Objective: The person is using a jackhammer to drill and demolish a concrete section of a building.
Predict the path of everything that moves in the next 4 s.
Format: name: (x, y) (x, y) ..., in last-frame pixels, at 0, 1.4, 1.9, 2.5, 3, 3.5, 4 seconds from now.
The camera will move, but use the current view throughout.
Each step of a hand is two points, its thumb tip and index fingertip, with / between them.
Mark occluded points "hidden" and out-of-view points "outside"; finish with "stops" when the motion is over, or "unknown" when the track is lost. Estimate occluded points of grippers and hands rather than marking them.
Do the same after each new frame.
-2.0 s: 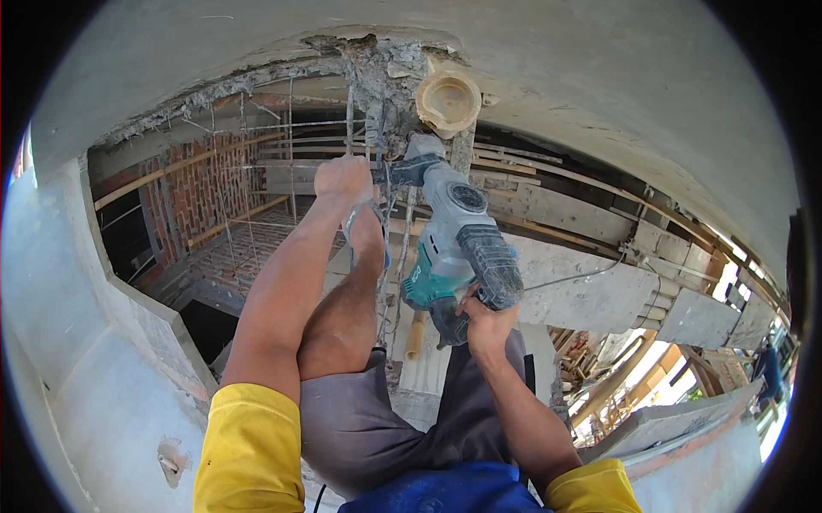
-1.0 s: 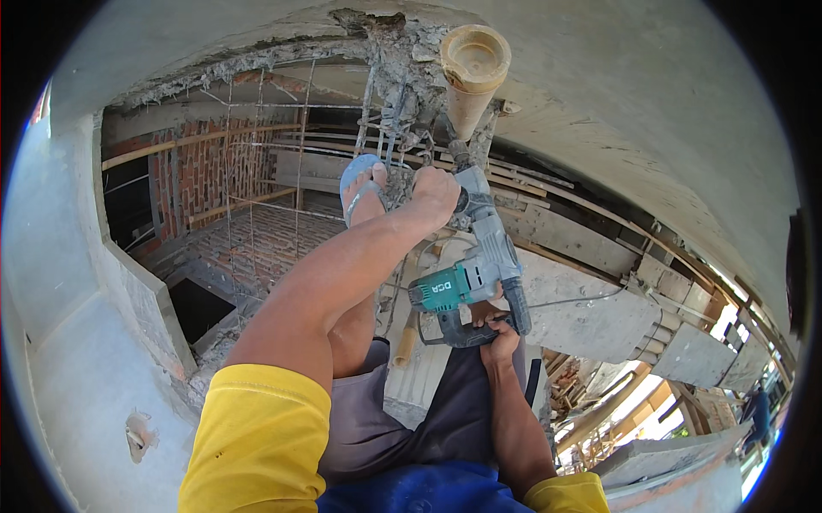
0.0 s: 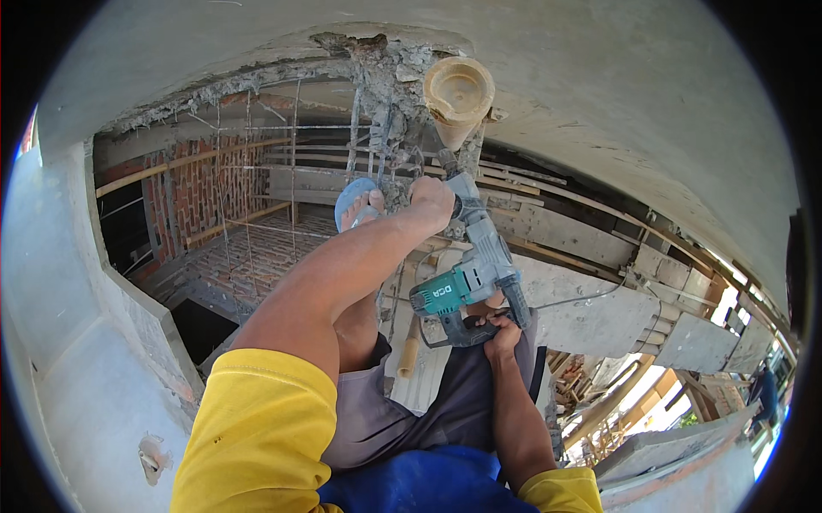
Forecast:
gray and teal jackhammer: (480, 263) (472, 269) (463, 249) (477, 283) (445, 273) (447, 263) (446, 277)
left hand: (435, 207)/(435, 207) (425, 201)/(424, 202) (408, 181)/(404, 182) (429, 220)/(427, 224) (411, 207)/(406, 208) (403, 197)/(400, 196) (405, 212)/(403, 209)
right hand: (494, 322)/(497, 314) (484, 318)/(490, 310) (475, 298)/(479, 292) (478, 344)/(483, 335) (436, 331)/(443, 323) (440, 325)/(450, 315) (434, 337)/(444, 327)

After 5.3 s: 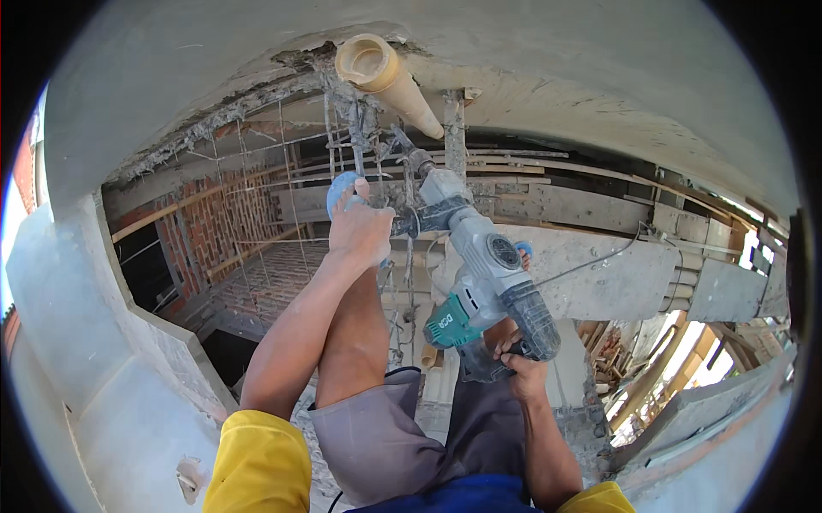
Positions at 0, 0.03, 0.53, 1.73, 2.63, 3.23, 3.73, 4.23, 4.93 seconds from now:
gray and teal jackhammer: (482, 273) (478, 272) (440, 239) (417, 206) (454, 285) (463, 272) (459, 288) (381, 228) (357, 131)
left hand: (376, 229)/(382, 223) (371, 228)/(378, 221) (338, 205)/(346, 190) (327, 179)/(326, 172) (357, 211)/(364, 205) (366, 212)/(371, 205) (329, 231)/(335, 220) (313, 199)/(300, 180) (306, 166)/(312, 147)
right hand: (507, 357)/(513, 339) (504, 358)/(510, 341) (462, 326)/(466, 311) (438, 273)/(436, 259) (460, 375)/(472, 355) (475, 360)/(483, 340) (484, 418)/(493, 392) (391, 364)/(383, 350) (321, 232)/(315, 225)

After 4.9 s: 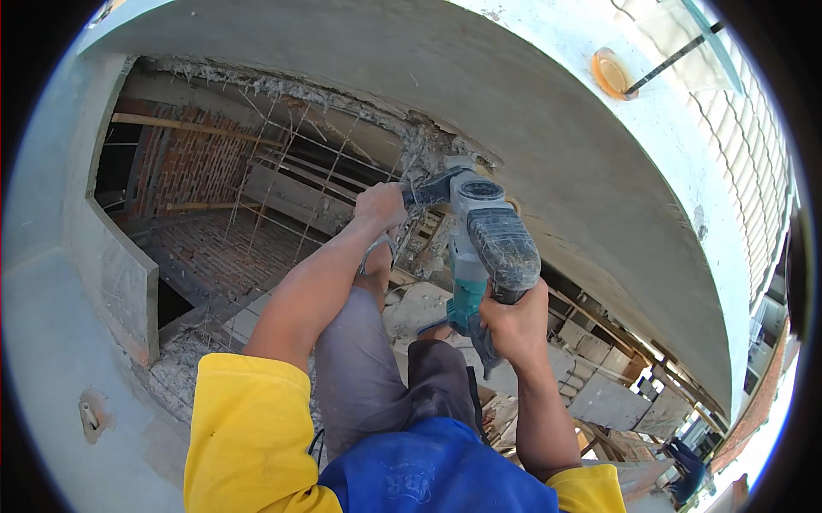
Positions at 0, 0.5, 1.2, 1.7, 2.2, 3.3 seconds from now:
gray and teal jackhammer: (478, 237) (512, 197) (525, 204) (506, 207) (502, 207) (496, 233)
left hand: (397, 210)/(402, 197) (415, 199)/(413, 196) (424, 197)/(418, 193) (410, 194)/(403, 188) (415, 196)/(410, 188) (411, 190)/(409, 182)
right hand: (491, 297)/(491, 294) (543, 238)/(546, 237) (553, 222)/(559, 232) (527, 216)/(528, 219) (531, 207)/(535, 216) (524, 264)/(527, 271)

